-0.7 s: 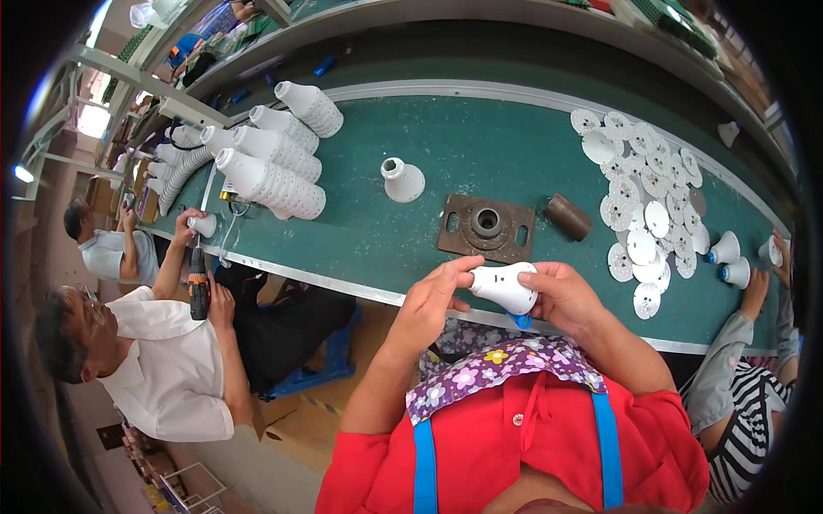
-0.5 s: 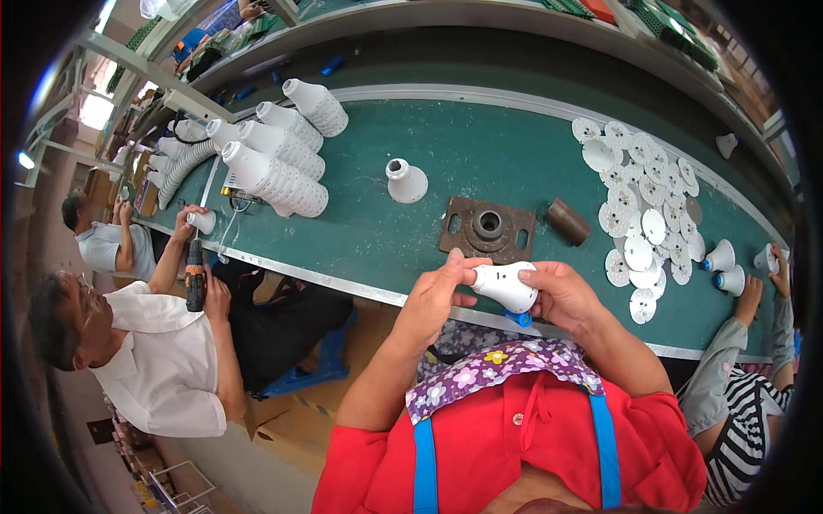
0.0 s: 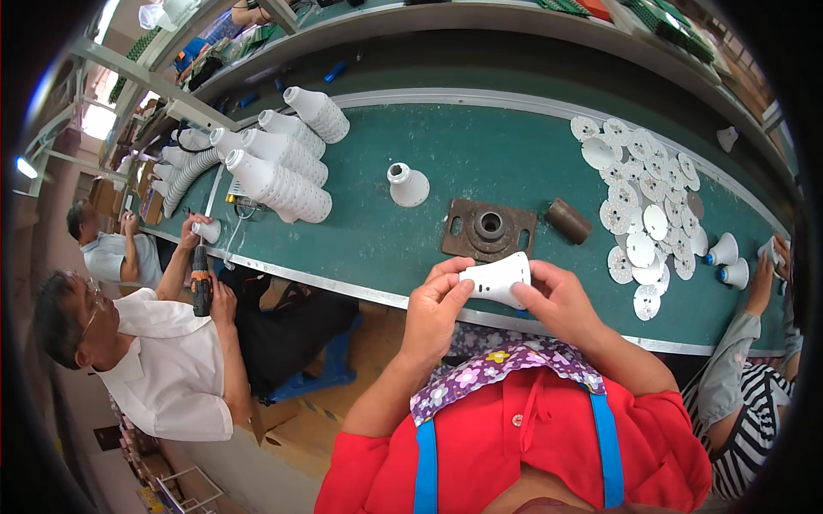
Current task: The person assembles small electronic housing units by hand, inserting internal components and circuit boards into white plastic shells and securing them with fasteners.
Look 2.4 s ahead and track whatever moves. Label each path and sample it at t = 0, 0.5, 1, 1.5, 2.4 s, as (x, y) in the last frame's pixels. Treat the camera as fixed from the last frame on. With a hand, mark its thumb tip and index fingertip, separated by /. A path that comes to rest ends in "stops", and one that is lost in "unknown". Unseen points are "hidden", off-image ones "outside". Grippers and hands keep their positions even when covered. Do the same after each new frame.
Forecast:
white conical plastic shell: (498, 280) (493, 296) (493, 291) (481, 293) (483, 290)
blue plastic insert: (519, 308) (532, 284) (532, 293) (516, 296) hidden
left hand: (471, 287)/(479, 289) (456, 305)/(467, 298) (458, 300)/(465, 294) (452, 298)/(460, 291) (451, 293)/(448, 265)
right hand: (517, 284)/(508, 273) (541, 276)/(517, 281) (537, 314)/(531, 272) (520, 307)/(522, 285) (518, 311)/(510, 288)

